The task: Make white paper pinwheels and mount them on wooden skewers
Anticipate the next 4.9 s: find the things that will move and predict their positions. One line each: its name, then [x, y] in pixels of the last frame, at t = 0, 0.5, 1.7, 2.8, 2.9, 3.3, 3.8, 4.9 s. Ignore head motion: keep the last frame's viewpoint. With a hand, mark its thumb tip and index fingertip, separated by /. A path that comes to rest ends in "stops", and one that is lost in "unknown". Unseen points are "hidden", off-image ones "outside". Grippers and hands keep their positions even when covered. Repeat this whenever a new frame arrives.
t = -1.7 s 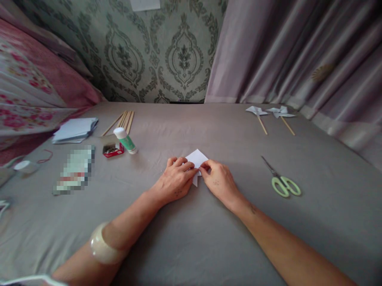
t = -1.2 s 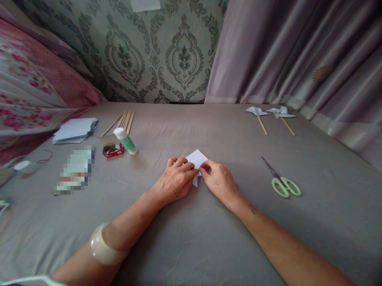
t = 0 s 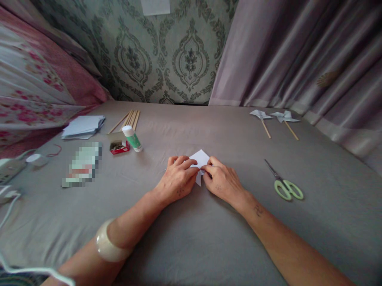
left hand: [197, 173]/[200, 172] [195, 173]/[193, 166] [183, 159]/[188, 158] [196, 178]/[196, 179] stops
right hand: [206, 172]/[201, 173] [206, 173]/[201, 175] [205, 179]/[200, 180] [200, 183]/[199, 185] [201, 181]/[200, 184] [203, 173]/[200, 175] [201, 173]/[201, 172] [201, 172]/[197, 173]

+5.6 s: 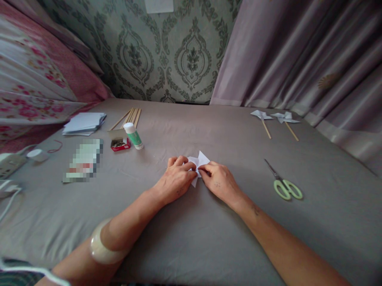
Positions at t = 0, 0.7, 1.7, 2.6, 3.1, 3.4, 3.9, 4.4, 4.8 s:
left hand: [196, 177]/[198, 178] [199, 176]/[199, 173] [199, 175]/[195, 178] [191, 173]/[190, 169] [184, 160]/[186, 160] [189, 158]/[190, 157] [193, 171]/[194, 172] [197, 180]/[194, 183] [195, 181]/[193, 184]
right hand: [201, 170]/[196, 171] [206, 171]/[198, 170] [205, 173]/[200, 176] [220, 163]/[211, 160] [216, 176]/[208, 166] [205, 181]/[200, 178] [200, 184]/[197, 185] [201, 182]/[200, 186] [203, 176]/[201, 179]

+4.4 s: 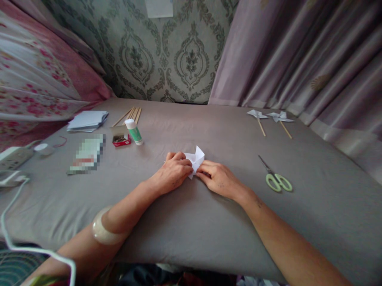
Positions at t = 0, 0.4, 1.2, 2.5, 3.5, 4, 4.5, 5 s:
white paper pinwheel: [194, 162] [193, 161] [192, 160] [192, 159] [192, 160] [186, 166] [182, 167] [187, 168]
left hand: [193, 173]/[190, 176] [191, 173]/[189, 177] [193, 173]/[192, 175] [191, 175]/[193, 176] [191, 175]/[193, 176] [185, 156]/[188, 158] [176, 149]/[180, 150] [173, 148]/[177, 147]
right hand: [196, 175]/[196, 178] [199, 169]/[197, 172] [198, 166]/[196, 167] [198, 166]/[196, 168] [198, 166]/[194, 167] [200, 170]/[195, 170] [198, 169]/[195, 171] [208, 162]/[201, 160]

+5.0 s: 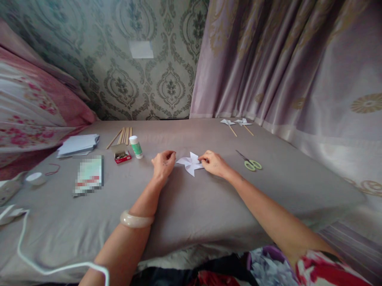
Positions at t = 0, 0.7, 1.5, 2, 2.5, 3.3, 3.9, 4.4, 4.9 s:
left hand: [174, 153]/[176, 154] [174, 154]/[176, 155] [175, 155]/[177, 155] [175, 155]/[177, 156] [174, 155]/[176, 156] [180, 163]/[181, 162] [107, 140]/[118, 146] [111, 147]/[112, 148] unknown
right hand: [202, 161]/[197, 161] [196, 166]/[192, 167] [202, 158]/[196, 159] [197, 165]/[192, 167] [199, 152]/[193, 153] [208, 158]/[205, 160] [214, 154]/[212, 155] stops

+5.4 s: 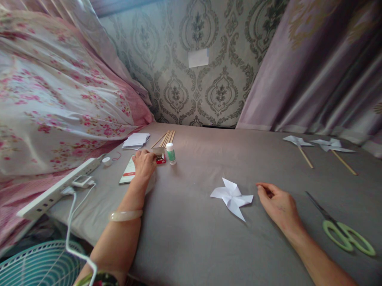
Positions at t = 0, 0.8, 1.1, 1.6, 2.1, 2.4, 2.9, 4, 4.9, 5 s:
white paper pinwheel: [232, 198] [232, 198] [232, 198] [232, 198] [232, 198] [232, 198] [232, 198] [236, 196] [238, 184] [238, 184]
small metal thumbtack: hidden hidden hidden [211, 168] [233, 193] hidden hidden [248, 184] [243, 188] [242, 188]
left hand: [155, 158]/[156, 158] [154, 155]/[155, 156] [158, 141]/[158, 144] [213, 169]/[210, 172] [237, 192]/[233, 197] [239, 193]/[234, 199] [236, 189]/[232, 195] [234, 192]/[227, 189] [238, 186]/[230, 182] [240, 187]/[234, 183]
right hand: [259, 187]/[255, 187] [260, 187]/[255, 187] [259, 187]/[255, 186] [259, 182]/[253, 179] [236, 197]/[233, 191] [233, 196]/[232, 194] [237, 194]/[238, 197] [249, 185]/[248, 185] [248, 190]/[246, 191] [247, 190]/[245, 191]

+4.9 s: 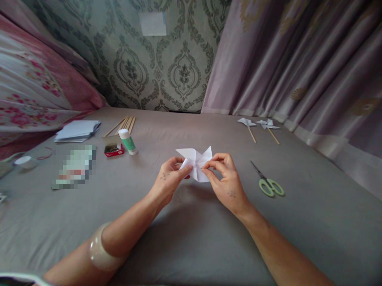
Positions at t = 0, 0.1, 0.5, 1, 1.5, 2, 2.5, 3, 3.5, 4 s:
left hand: [196, 167]/[190, 164] [197, 167]/[194, 164] [199, 168]/[199, 166] [201, 169]/[202, 169] [201, 169]/[201, 169] [201, 169]/[202, 169] [203, 174]/[202, 171] [203, 174]/[202, 171] [203, 172]/[201, 168] [201, 171]/[200, 168]

